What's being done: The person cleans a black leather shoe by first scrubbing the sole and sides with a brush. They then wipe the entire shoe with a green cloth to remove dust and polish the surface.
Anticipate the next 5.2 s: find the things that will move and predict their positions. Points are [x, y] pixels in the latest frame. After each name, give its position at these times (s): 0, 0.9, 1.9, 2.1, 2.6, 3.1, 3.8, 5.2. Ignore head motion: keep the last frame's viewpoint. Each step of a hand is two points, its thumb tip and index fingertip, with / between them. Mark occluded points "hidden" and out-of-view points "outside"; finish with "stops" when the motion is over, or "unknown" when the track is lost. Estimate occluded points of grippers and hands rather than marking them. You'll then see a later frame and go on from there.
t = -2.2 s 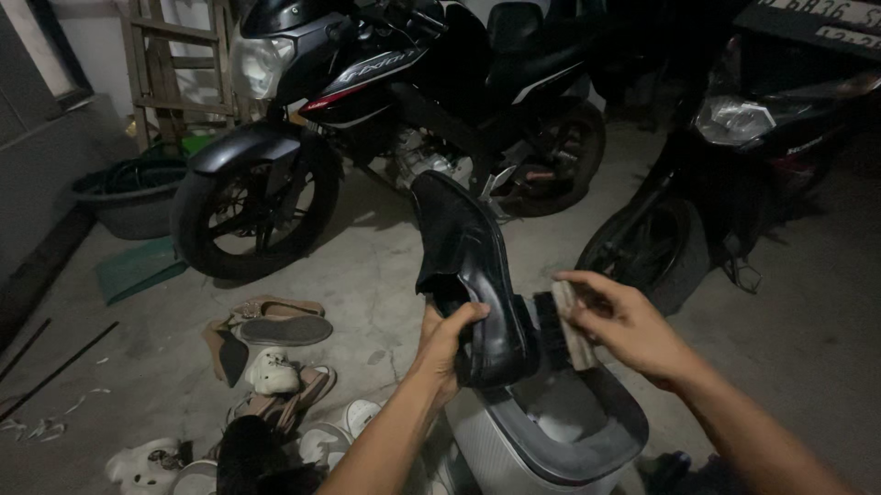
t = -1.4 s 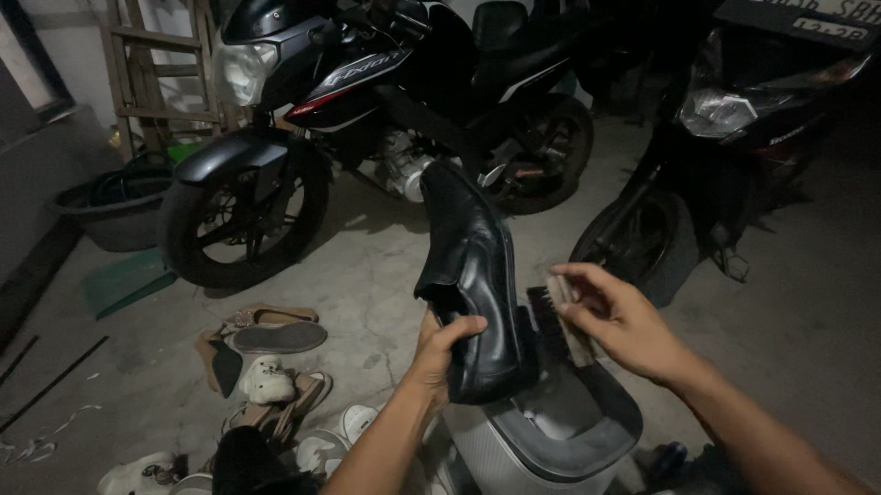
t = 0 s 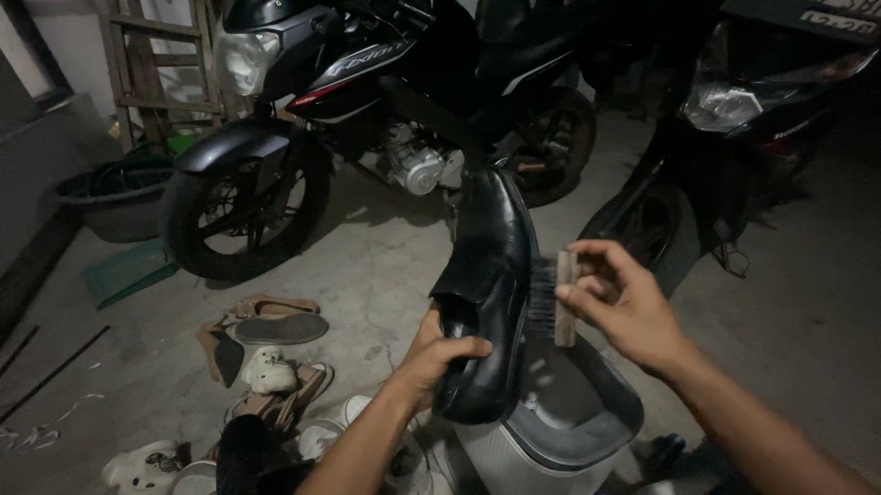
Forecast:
black leather shoe: [487, 294] [498, 313] [500, 330] [497, 333] [507, 337] [510, 334] [519, 346] [444, 265]
wooden shoe brush: [556, 297] [574, 296] [598, 276] [597, 282] [622, 257] [621, 252] [611, 265] [541, 293]
left hand: [482, 346]/[466, 300] [488, 372]/[477, 302] [473, 392]/[482, 302] [467, 396]/[479, 309] [469, 402]/[490, 302] [457, 402]/[491, 296] [453, 411]/[511, 314] [460, 258]/[421, 249]
right hand: [565, 293]/[567, 254] [584, 288]/[589, 256] [609, 263]/[616, 233] [607, 272]/[615, 242] [636, 245]/[636, 218] [631, 252]/[621, 222] [619, 265]/[608, 246] [543, 304]/[532, 287]

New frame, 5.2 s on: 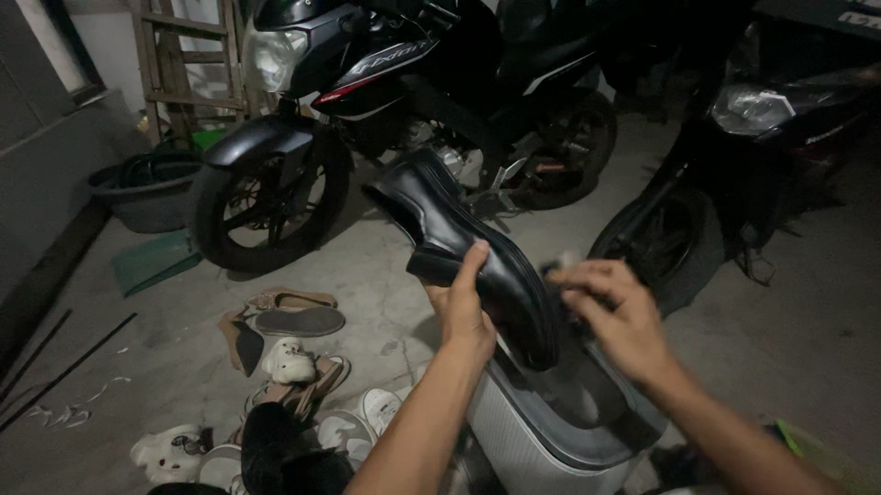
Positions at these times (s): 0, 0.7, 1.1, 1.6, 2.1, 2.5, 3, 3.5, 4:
black leather shoe: [465, 254] [472, 261] [480, 269] [489, 274] [503, 288] [513, 294] [515, 303] [516, 313] [519, 320]
wooden shoe brush: [564, 286] [572, 291] [578, 300] [577, 293] [578, 306] [584, 305] [594, 295] [600, 257] [608, 270]
left hand: [482, 247]/[441, 238] [491, 259]/[446, 237] [502, 267]/[471, 238] [511, 279]/[482, 240] [523, 296]/[499, 259] [529, 308]/[509, 273] [527, 315]/[513, 277] [527, 327]/[517, 290] [533, 332]/[524, 292]
right hand: [566, 296]/[554, 279] [570, 312]/[577, 256] [577, 330]/[574, 272] [576, 325]/[582, 267] [577, 337]/[572, 281] [582, 333]/[581, 281] [591, 323]/[592, 269] [596, 285]/[618, 227] [596, 292]/[620, 237]

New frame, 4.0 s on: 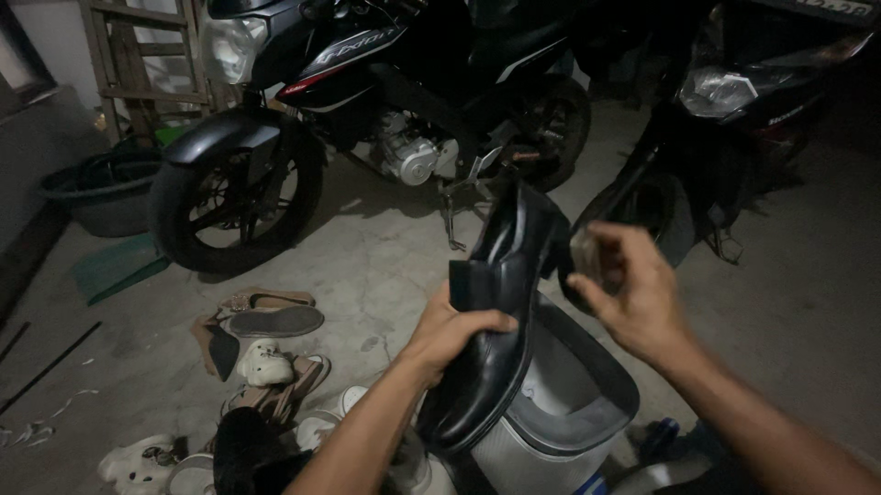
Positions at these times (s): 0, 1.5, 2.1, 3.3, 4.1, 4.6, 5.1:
black leather shoe: [496, 313] [500, 320] [504, 307] [513, 300] [503, 282] [480, 276] [464, 257]
wooden shoe brush: [581, 261] [607, 241] [616, 225] [592, 231] [561, 257] [549, 280] [545, 277]
left hand: [509, 325]/[501, 285] [515, 334]/[504, 290] [513, 318]/[499, 270] [533, 305]/[509, 261] [519, 284]/[488, 246] [501, 278]/[451, 224] [485, 249]/[406, 225]
right hand: [571, 283]/[591, 228] [603, 254]/[623, 218] [600, 246]/[624, 211] [581, 252]/[602, 217] [557, 273]/[574, 237] [543, 296]/[559, 253] [544, 299]/[557, 257]

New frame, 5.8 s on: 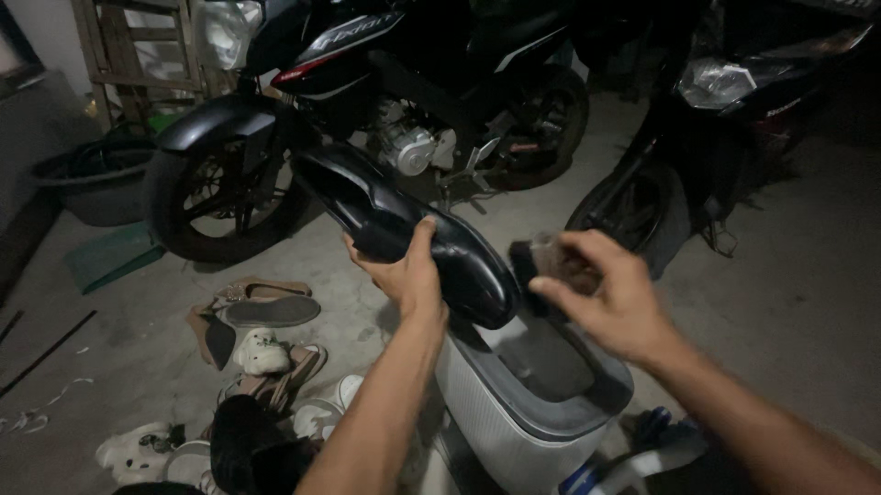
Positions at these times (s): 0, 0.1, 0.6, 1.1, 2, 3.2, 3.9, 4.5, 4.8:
black leather shoe: [410, 237] [405, 236] [395, 244] [398, 249] [463, 231] [435, 229] [446, 230] [449, 230] [455, 230]
wooden shoe brush: [540, 264] [537, 282] [542, 295] [552, 271] [623, 264] [583, 263] [594, 255] [574, 275] [563, 276]
left hand: [432, 219]/[345, 220] [428, 220]/[342, 235] [412, 222]/[325, 253] [415, 222]/[331, 264] [421, 203]/[454, 191] [397, 209]/[420, 193] [432, 213]/[420, 203] [424, 218]/[430, 207] [438, 221]/[434, 210]
right hand: [538, 287]/[549, 248] [533, 304]/[542, 262] [531, 313]/[539, 268] [547, 291]/[552, 261] [622, 227]/[597, 240] [570, 261]/[598, 252] [584, 251]/[614, 244] [561, 279]/[586, 271] [548, 282]/[577, 273]

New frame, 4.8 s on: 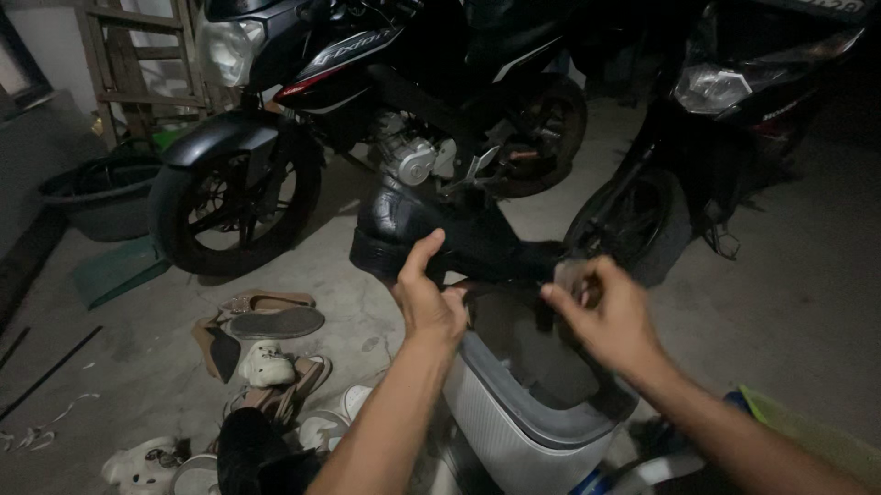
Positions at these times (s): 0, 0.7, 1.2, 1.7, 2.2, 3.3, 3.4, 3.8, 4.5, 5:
black leather shoe: [454, 242] [456, 235] [460, 238] [463, 236] [471, 235] [481, 242] [486, 239] [486, 240] [500, 245] [496, 242]
wooden shoe brush: [562, 286] [565, 271] [556, 288] [568, 273] [573, 256] [549, 257] [540, 267] [534, 270] [551, 254] [544, 272]
left hand: [436, 234]/[433, 222] [462, 239]/[444, 226] [461, 241]/[437, 226] [453, 241]/[403, 238] [463, 239]/[414, 235] [459, 241]/[434, 233] [465, 241]/[439, 234] [454, 237]/[438, 242] [494, 243]/[457, 245] [495, 242]/[456, 249]
right hand: [547, 292]/[576, 283] [551, 270]/[577, 259] [543, 291]/[572, 283] [547, 275]/[573, 263] [562, 258]/[591, 255] [537, 254]/[565, 246] [521, 267]/[550, 257] [520, 280]/[545, 264] [541, 255]/[561, 239] [531, 273]/[558, 256]

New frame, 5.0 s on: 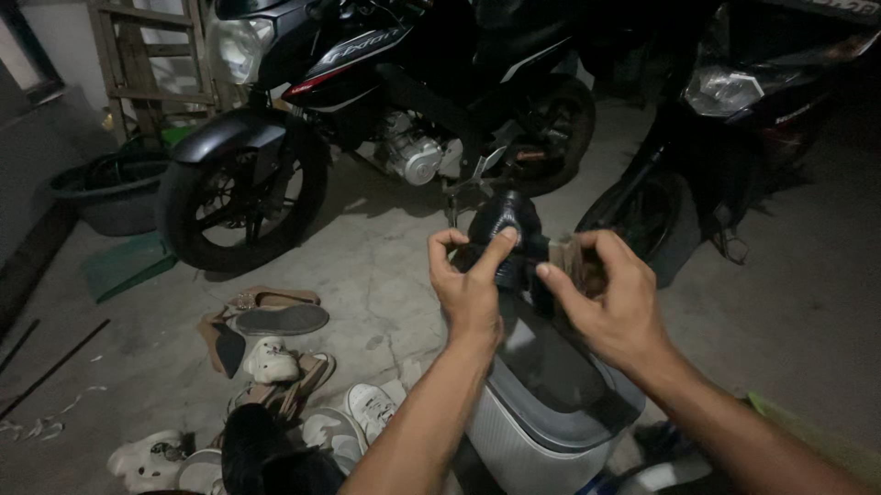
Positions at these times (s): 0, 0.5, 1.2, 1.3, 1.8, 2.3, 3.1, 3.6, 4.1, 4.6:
black leather shoe: [507, 237] [499, 236] [507, 234] [514, 237] [537, 218] [497, 215] [468, 224] [486, 222] [493, 230] [494, 245]
wooden shoe brush: [555, 267] [557, 258] [559, 273] [563, 280] [537, 289] [513, 365] [559, 286] [538, 296] [542, 301] [533, 296]
left hand: [506, 236]/[466, 242] [514, 236]/[473, 243] [511, 237]/[467, 233] [517, 242]/[459, 216] [492, 259]/[501, 234] [521, 241]/[508, 235] [481, 255]/[445, 236] [492, 250]/[460, 241] [495, 250]/[462, 245] [506, 251]/[460, 259]
right hand: [542, 268]/[569, 251] [547, 260]/[575, 240] [576, 240]/[541, 225] [578, 246]/[544, 223] [536, 299]/[540, 283] [509, 394]/[503, 352] [547, 274]/[561, 255] [548, 277]/[550, 266] [549, 285]/[540, 273] [538, 327]/[535, 280]

